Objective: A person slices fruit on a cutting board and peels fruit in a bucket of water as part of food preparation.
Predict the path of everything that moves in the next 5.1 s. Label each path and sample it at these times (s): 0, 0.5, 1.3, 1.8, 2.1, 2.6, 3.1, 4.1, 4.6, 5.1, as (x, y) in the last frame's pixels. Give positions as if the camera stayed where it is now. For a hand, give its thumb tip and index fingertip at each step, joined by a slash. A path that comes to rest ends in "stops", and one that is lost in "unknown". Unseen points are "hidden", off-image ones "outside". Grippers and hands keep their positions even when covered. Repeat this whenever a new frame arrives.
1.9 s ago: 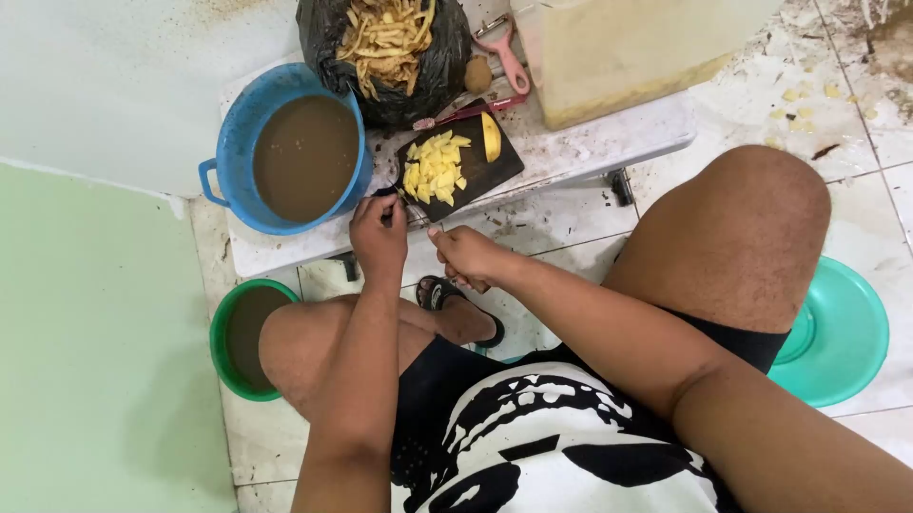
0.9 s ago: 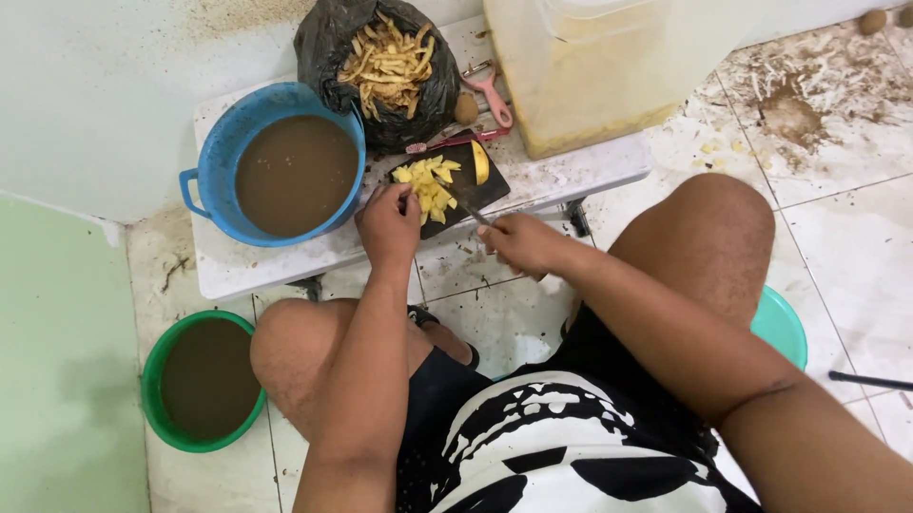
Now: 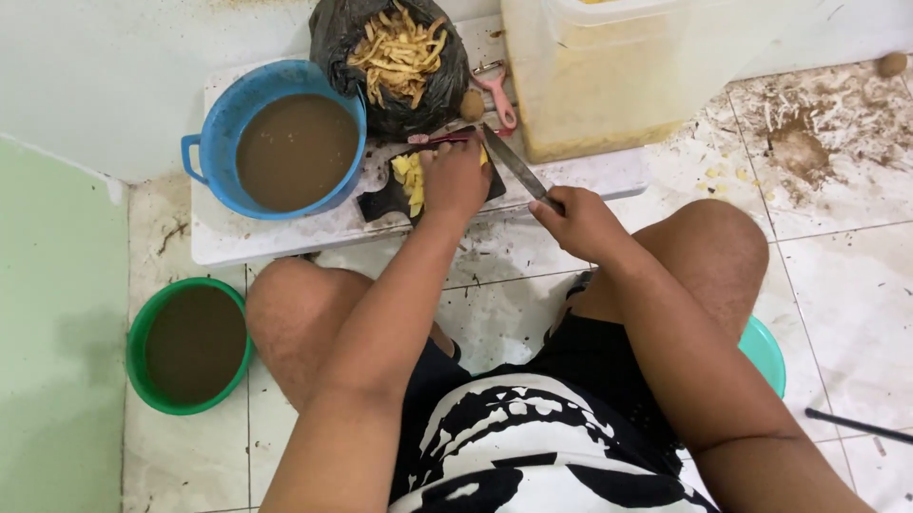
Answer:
kitchen knife: (524, 174) (530, 155) (422, 237) (410, 230) stops
peeled yellow potato wedge: (484, 155) (499, 166) (380, 202) (383, 198) (385, 191) (383, 198) stops
left hand: (491, 163)/(477, 147) (479, 163)/(485, 152) (379, 210)/(372, 197) (379, 208)/(379, 193) (378, 199)/(380, 188) (381, 214)/(379, 208) (377, 208)/(380, 192) stops
right hand: (537, 206)/(548, 224) (540, 191)/(544, 217) (439, 253)/(431, 271) (428, 249)/(423, 275) (422, 247)/(425, 274) (427, 243)/(422, 275) (421, 247)/(423, 278) (415, 250)/(416, 281) (419, 252)/(417, 280) (421, 245)/(416, 277)

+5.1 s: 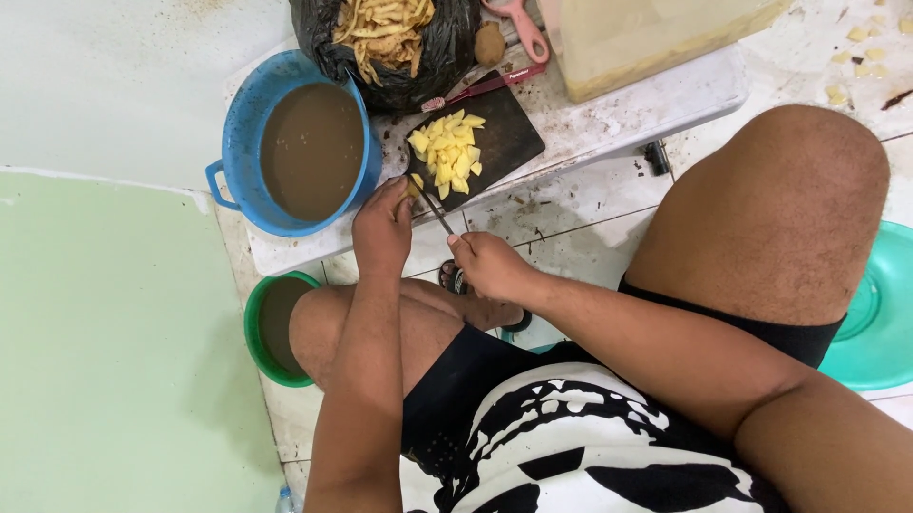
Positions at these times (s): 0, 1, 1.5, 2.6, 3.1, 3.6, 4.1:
left hand: (405, 198)/(404, 179) (407, 199)/(403, 178) (406, 199)/(401, 179) (410, 198)/(403, 177) (408, 198)/(402, 179) (409, 200)/(403, 178) (442, 214)/(432, 188)
right hand: (457, 236)/(460, 270) (457, 231)/(464, 260) (458, 236)/(461, 268) (460, 223)/(462, 259) (458, 226)/(462, 260) (455, 217)/(459, 245) (455, 227)/(464, 231)

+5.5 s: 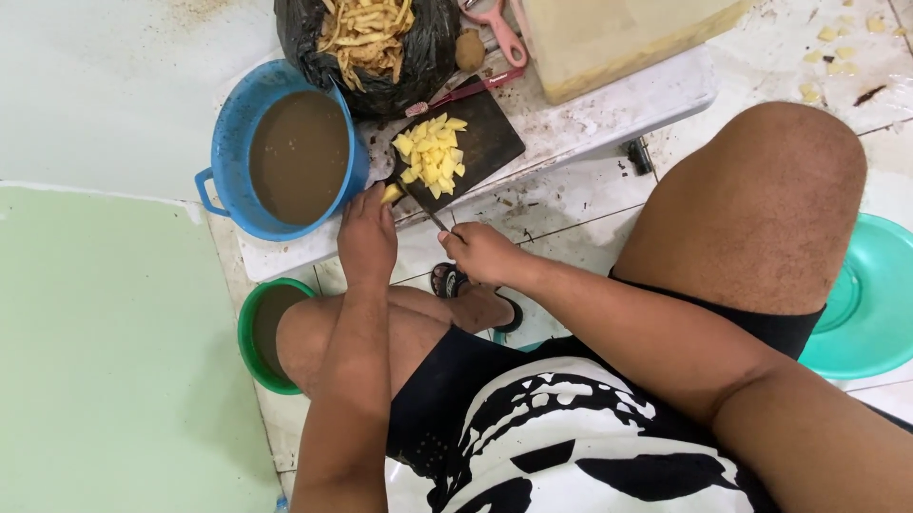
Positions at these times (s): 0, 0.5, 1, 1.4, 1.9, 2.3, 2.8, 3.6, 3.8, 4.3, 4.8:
right hand: (446, 231)/(450, 258) (440, 240)/(449, 270) (441, 243)/(449, 272) (439, 239)/(446, 271) (441, 230)/(444, 262) (441, 238)/(446, 270) (435, 232)/(435, 264) (439, 227)/(445, 258) (433, 233)/(442, 265) (435, 237)/(439, 273) (434, 230)/(439, 258)

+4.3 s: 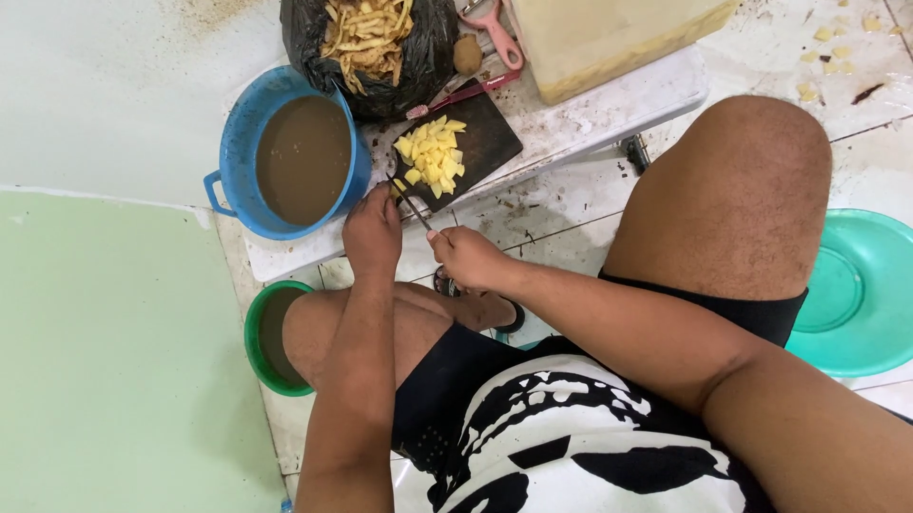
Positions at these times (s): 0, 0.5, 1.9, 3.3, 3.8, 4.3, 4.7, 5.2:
right hand: (436, 232)/(439, 267) (435, 226)/(440, 254) (439, 224)/(442, 252) (437, 224)/(437, 252) (443, 231)/(440, 258) (436, 229)/(440, 261) (433, 222)/(437, 251) (439, 221)/(446, 247)

